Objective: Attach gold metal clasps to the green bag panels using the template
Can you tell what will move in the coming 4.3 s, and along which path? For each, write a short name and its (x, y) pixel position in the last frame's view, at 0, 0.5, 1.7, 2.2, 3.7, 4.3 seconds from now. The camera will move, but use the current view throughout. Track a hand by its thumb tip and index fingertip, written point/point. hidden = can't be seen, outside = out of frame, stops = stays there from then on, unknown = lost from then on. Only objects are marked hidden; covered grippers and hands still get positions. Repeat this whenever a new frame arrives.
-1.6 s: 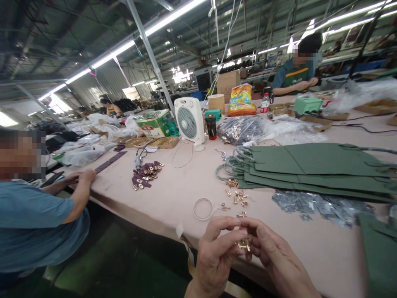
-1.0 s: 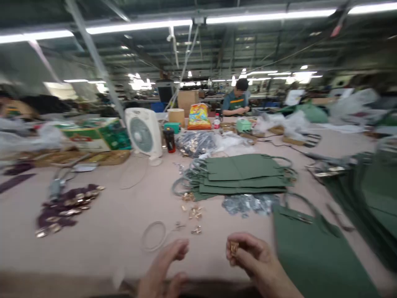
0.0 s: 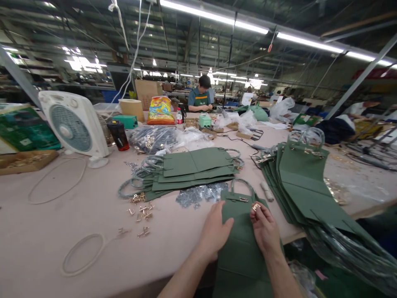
green bag panel with handle: (241, 248) (242, 250) (195, 242) (201, 240) (211, 240) (209, 236)
gold turn-lock clasp: (256, 207) (255, 211) (209, 202) (207, 203) hidden hidden
left hand: (230, 220)/(226, 202) (235, 203)/(229, 197) (183, 206)/(187, 205) (189, 208)/(201, 209) (187, 208)/(198, 207) (188, 206)/(199, 205)
right hand: (257, 209)/(256, 205) (258, 211)/(254, 207) (210, 205)/(211, 200) (210, 207)/(208, 202) (210, 206)/(202, 202) (209, 205)/(201, 202)

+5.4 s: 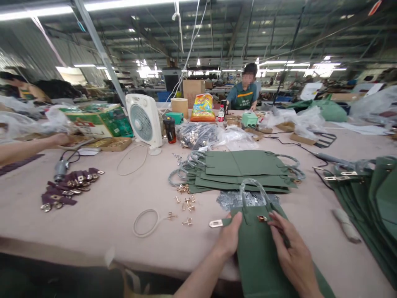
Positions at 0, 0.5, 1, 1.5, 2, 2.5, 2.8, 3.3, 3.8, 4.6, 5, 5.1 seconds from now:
green bag panel with handle: (264, 258) (275, 276) (288, 284) (292, 286) (298, 282) (298, 286) (296, 288) (295, 288) (295, 282) (294, 285) (292, 282) (291, 281)
gold turn-lock clasp: (262, 219) hidden hidden hidden (283, 237) stops
left hand: (240, 213)/(247, 216) (250, 222)/(250, 218) (255, 238)/(252, 234) (258, 238)/(257, 237) (260, 239)/(259, 236) (261, 240)/(261, 240) (261, 241)/(260, 238) (261, 241)/(262, 236) (261, 242)/(262, 240) (262, 242)/(261, 238) (262, 243)/(259, 240) (262, 243)/(259, 241)
right hand: (274, 229)/(272, 214) (233, 203)/(227, 202) (244, 205)/(241, 202) (246, 206)/(241, 201) (263, 196)/(261, 195) (255, 202)/(254, 199) (252, 199)/(255, 198) (249, 199)/(249, 197) (250, 205)/(246, 200) (246, 183)/(244, 182) (244, 208)/(240, 195) (245, 207)/(240, 199)

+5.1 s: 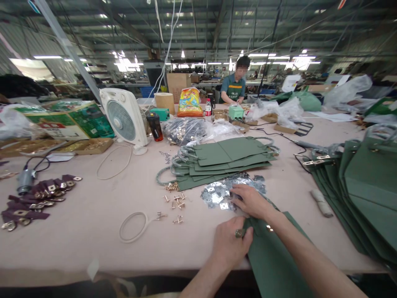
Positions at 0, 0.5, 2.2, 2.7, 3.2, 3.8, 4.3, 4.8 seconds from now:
green bag panel with handle: (276, 261) (270, 243) (268, 227) hidden hidden (246, 240) (251, 251) (249, 253)
gold turn-lock clasp: (270, 228) (270, 228) (270, 228) (270, 228) hidden hidden (228, 196) (227, 197)
small gold pronged clasp: hidden hidden hidden (180, 199) (206, 171) (222, 195) (222, 198) (221, 198)
left hand: (250, 230)/(247, 228) (249, 231)/(248, 226) (245, 214)/(245, 204) unknown
right hand: (233, 198)/(229, 191) (229, 194)/(224, 190) (212, 196)/(209, 191) (183, 200)/(179, 201) (208, 177)/(206, 171) (224, 200)/(225, 197) (223, 202)/(223, 199) (221, 202)/(223, 199)

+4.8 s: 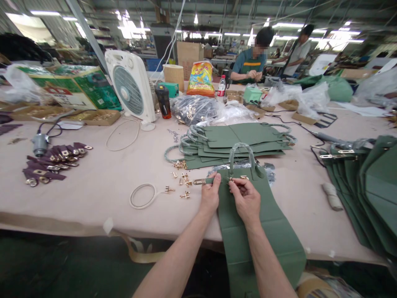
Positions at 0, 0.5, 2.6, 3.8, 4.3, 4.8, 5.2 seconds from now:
green bag panel with handle: (256, 232) (255, 230) hidden (266, 235) (266, 231) (262, 227) (257, 234)
gold turn-lock clasp: (244, 177) (244, 178) hidden hidden hidden hidden (251, 188)
small gold pronged clasp: (231, 180) (230, 178) (220, 167) (240, 183) (236, 181) (236, 189) (236, 189)
small gold pronged clasp: hidden hidden hidden hidden hidden (262, 176) (285, 184)
right hand: (231, 184)/(232, 181) (230, 183)/(230, 178) (221, 172)/(215, 168) (243, 182)/(241, 180) (240, 184)/(236, 178) (263, 180)/(261, 177) (288, 184)/(283, 183)

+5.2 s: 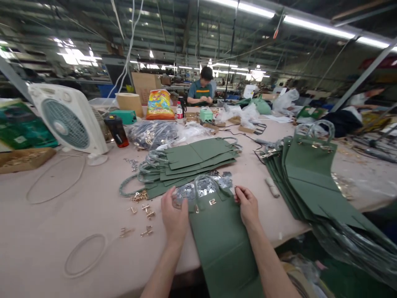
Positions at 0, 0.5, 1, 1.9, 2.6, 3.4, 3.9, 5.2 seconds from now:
green bag panel with handle: (223, 247) (227, 253) (228, 254) (225, 243) (226, 245) (234, 254) (238, 243) (243, 250)
gold turn-lock clasp: (212, 201) hidden hidden hidden hidden hidden (228, 198) (236, 206)
small gold pronged clasp: (197, 209) hidden hidden hidden hidden hidden (209, 207) hidden
small gold pronged clasp: (236, 190) (238, 192) (235, 192) (229, 193) (229, 194) hidden hidden hidden
left hand: (184, 198)/(177, 188) (224, 192)/(226, 194) (233, 188)/(236, 187) (226, 202)/(216, 195) (225, 203)/(217, 194) (227, 203)/(223, 192) (219, 208)/(197, 191) (211, 204)/(213, 199)
right hand: (236, 189)/(235, 189) (239, 190)/(237, 190) (226, 196)/(224, 195) (229, 194)/(229, 194) (230, 195)/(229, 195) (233, 195)/(231, 190) (251, 194)/(249, 190) (260, 216)/(255, 203)

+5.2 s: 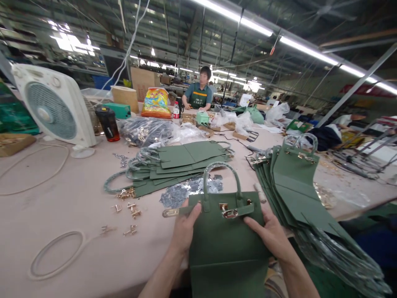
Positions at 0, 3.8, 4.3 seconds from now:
green bag panel with handle: (228, 252) (212, 263) (243, 281)
left hand: (200, 205)/(203, 200) (167, 233)/(174, 221) (210, 229)/(208, 223)

